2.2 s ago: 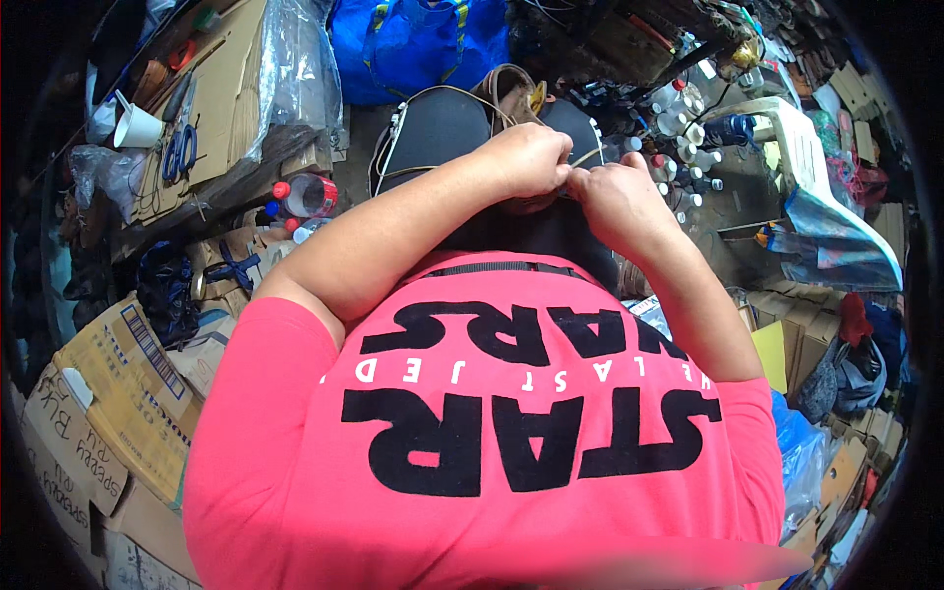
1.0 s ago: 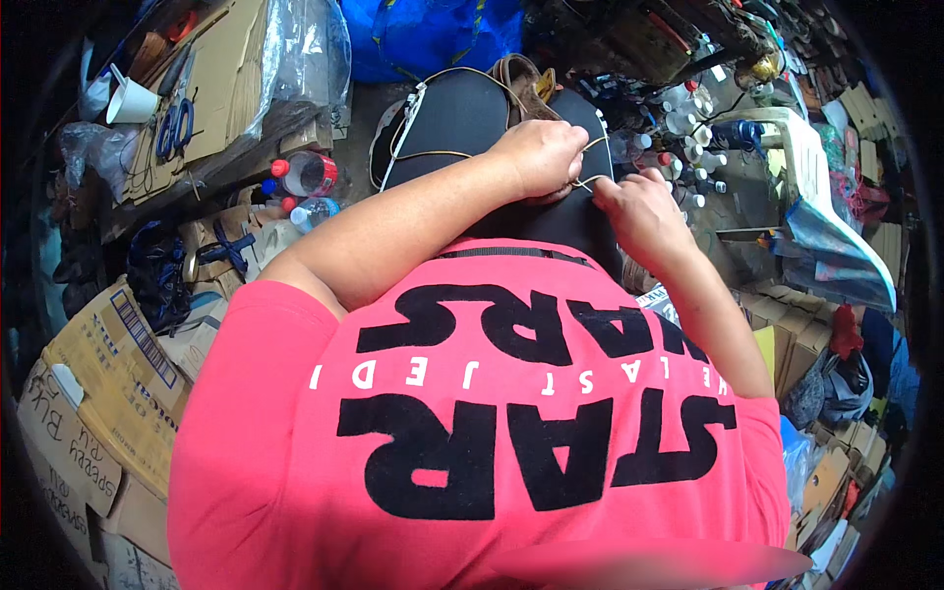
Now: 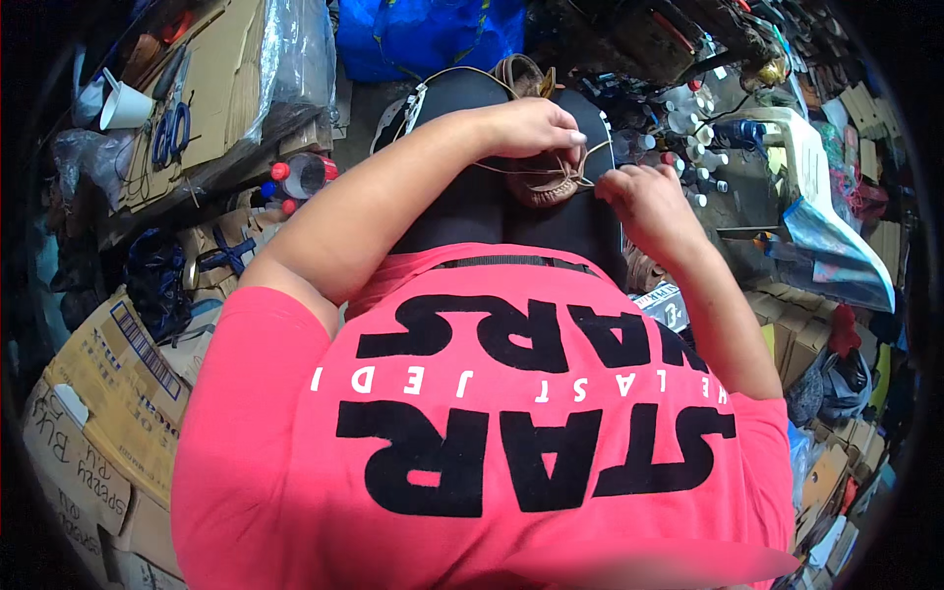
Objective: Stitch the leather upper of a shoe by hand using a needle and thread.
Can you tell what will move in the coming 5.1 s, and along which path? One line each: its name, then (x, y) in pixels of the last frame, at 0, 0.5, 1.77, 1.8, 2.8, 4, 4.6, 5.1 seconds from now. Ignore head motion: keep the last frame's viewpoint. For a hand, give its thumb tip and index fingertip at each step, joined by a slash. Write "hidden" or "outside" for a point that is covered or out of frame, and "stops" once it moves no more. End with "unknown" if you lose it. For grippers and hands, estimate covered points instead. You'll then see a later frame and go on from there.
brown leather shoe upper: (537, 159) (540, 160) (539, 107) (538, 107) (538, 110) (550, 137) stops
tan stitching thread with needles: (581, 180) (579, 174) (587, 164) (587, 164) (590, 171) (547, 157) (553, 163) (555, 162)
left hand: (582, 151)/(572, 162) (570, 156)/(580, 147) (578, 167)/(569, 164) (577, 165)/(570, 163) (575, 164)/(567, 163) (166, 132)/(157, 136) (533, 165)/(539, 143) (502, 154)/(496, 148)
right hand: (619, 196)/(608, 195) (607, 168)/(607, 160) (601, 188)/(594, 186) (602, 188)/(592, 186) (619, 199)/(605, 194) (750, 262)/(750, 258) (612, 163)/(599, 164) (616, 166)/(604, 167)

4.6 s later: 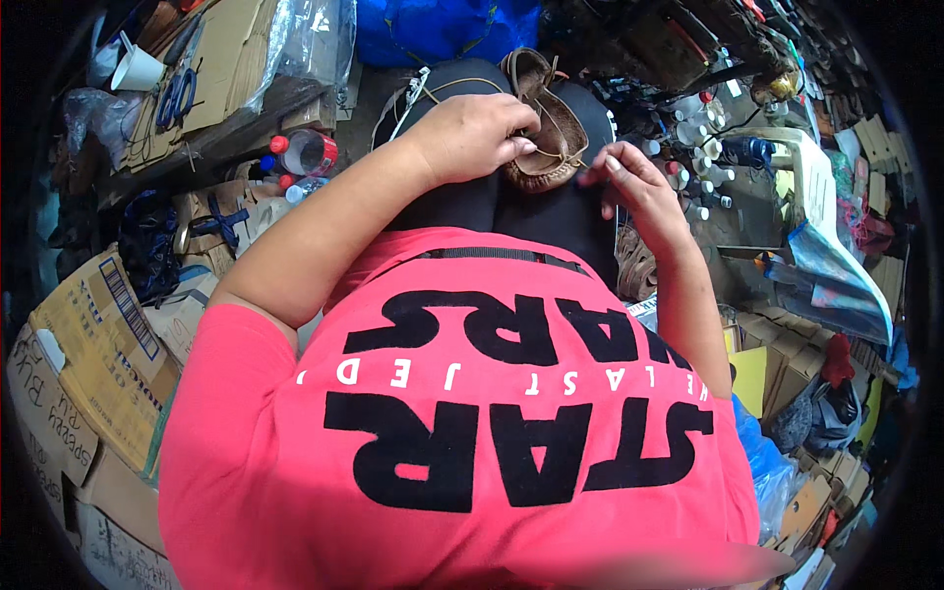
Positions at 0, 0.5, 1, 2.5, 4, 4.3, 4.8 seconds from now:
brown leather shoe upper: (549, 124) (549, 124) (540, 151) (540, 156) (533, 130) stops
tan stitching thread with needles: (549, 153) (551, 152) (580, 158) (571, 161) (544, 165) (553, 166) (540, 163)
left hand: (527, 153)/(536, 131) (496, 140)/(491, 133) (563, 153)/(566, 142) (560, 162)/(571, 162) (498, 174)/(512, 148) (458, 41)/(484, 55) (424, 35)/(414, 85)
right hand: (610, 158)/(596, 159) (614, 163)/(602, 163) (598, 165)/(596, 152) (589, 183)/(583, 168) (601, 171)/(595, 165) (656, 132)/(639, 130) (691, 165)/(673, 212)

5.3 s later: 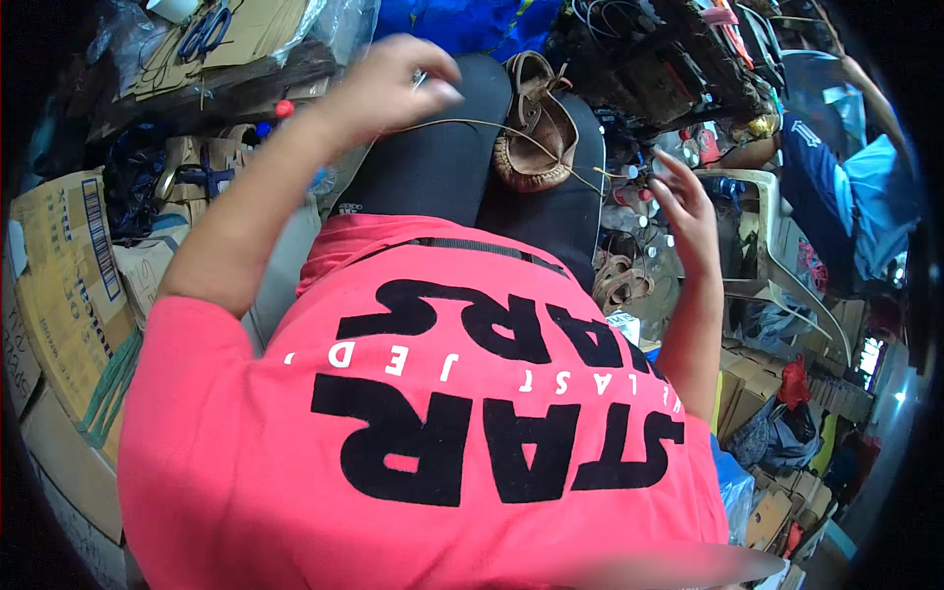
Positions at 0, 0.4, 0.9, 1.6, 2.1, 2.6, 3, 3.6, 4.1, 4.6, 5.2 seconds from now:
brown leather shoe upper: (537, 125) (549, 119) (528, 124) (515, 56) (513, 113) (511, 117) (515, 120) (516, 120) (514, 118) (522, 96) (518, 99)
tan stitching thread with needles: (546, 150) (555, 158) (522, 155) (543, 121) (555, 156) (553, 140) (557, 143) (552, 139) (546, 135) (525, 124) (524, 124)
left hand: (446, 108)/(450, 82) (539, 168)/(522, 147) (510, 73)/(484, 62) (532, 111)/(540, 102) (541, 136)/(537, 121) (536, 122)/(540, 122) (542, 126)/(549, 129) (545, 130)/(555, 132) (531, 133)/(548, 130) (481, 105)/(511, 100) (488, 119)/(494, 115)
right hand: (651, 191)/(656, 159) (572, 158)/(589, 126) (546, 176)/(556, 166) (536, 129)/(550, 128) (573, 171)/(589, 183) (588, 154)/(577, 143) (598, 158)/(586, 148) (583, 157)/(571, 143) (574, 147)/(557, 135) (566, 165)/(552, 141) (576, 171)/(553, 146)

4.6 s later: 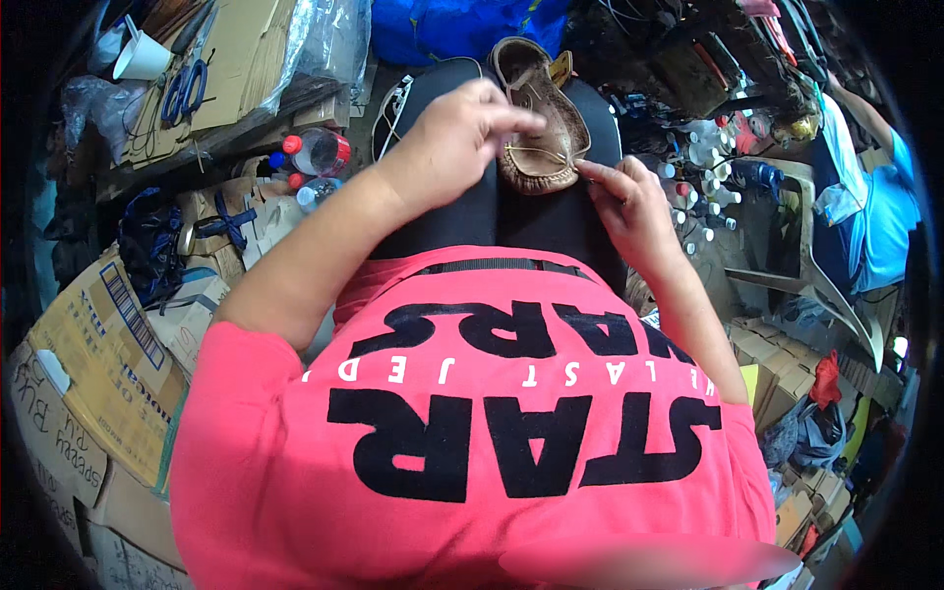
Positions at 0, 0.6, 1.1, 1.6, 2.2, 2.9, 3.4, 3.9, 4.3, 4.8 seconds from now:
tan stitching thread with needles: (552, 153) (550, 150) (560, 158) (565, 161) (562, 157) (581, 158) (589, 165) (585, 166) (567, 165) (583, 173)
left hand: (500, 138)/(533, 131) (510, 149)/(516, 144) (526, 153)/(539, 152) (541, 155)/(550, 154) (525, 152)/(533, 144) (540, 149)/(540, 142) (552, 156)/(555, 151) (542, 164)/(548, 163) (463, 139)/(484, 138) (523, 182)/(511, 175)
right hand: (598, 193)/(582, 167) (609, 195)/(584, 171) (615, 182)/(585, 162) (608, 179)/(581, 161) (587, 175)/(577, 152) (604, 168)/(608, 163) (610, 203)/(618, 190) (613, 164)/(615, 156) (628, 180)/(626, 174) (641, 176)/(634, 185)

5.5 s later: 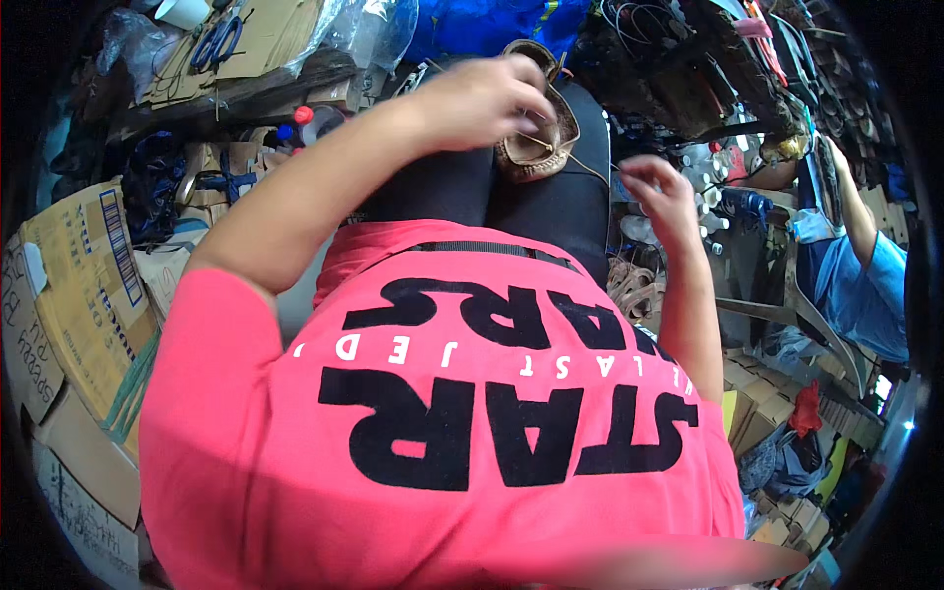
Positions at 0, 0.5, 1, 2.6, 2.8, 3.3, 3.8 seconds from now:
brown leather shoe upper: (549, 121) (538, 140) (534, 141) (536, 115) (536, 108) (534, 110) (541, 106)
tan stitching thread with needles: (563, 152) (567, 150) (563, 154) (556, 152) (559, 153) (512, 128) (548, 127)
left hand: (514, 121)/(533, 110) (553, 146)/(556, 139) (540, 153)/(561, 153) (490, 115)/(482, 97) (530, 191)/(525, 161) (529, 193)/(531, 166) (513, 181)/(522, 162)
right hand: (628, 187)/(627, 178) (583, 164)/(583, 154) (584, 172)/(574, 161) (683, 191)/(686, 170) (577, 144)/(579, 116) (544, 157)/(556, 148) (547, 140)/(553, 141)

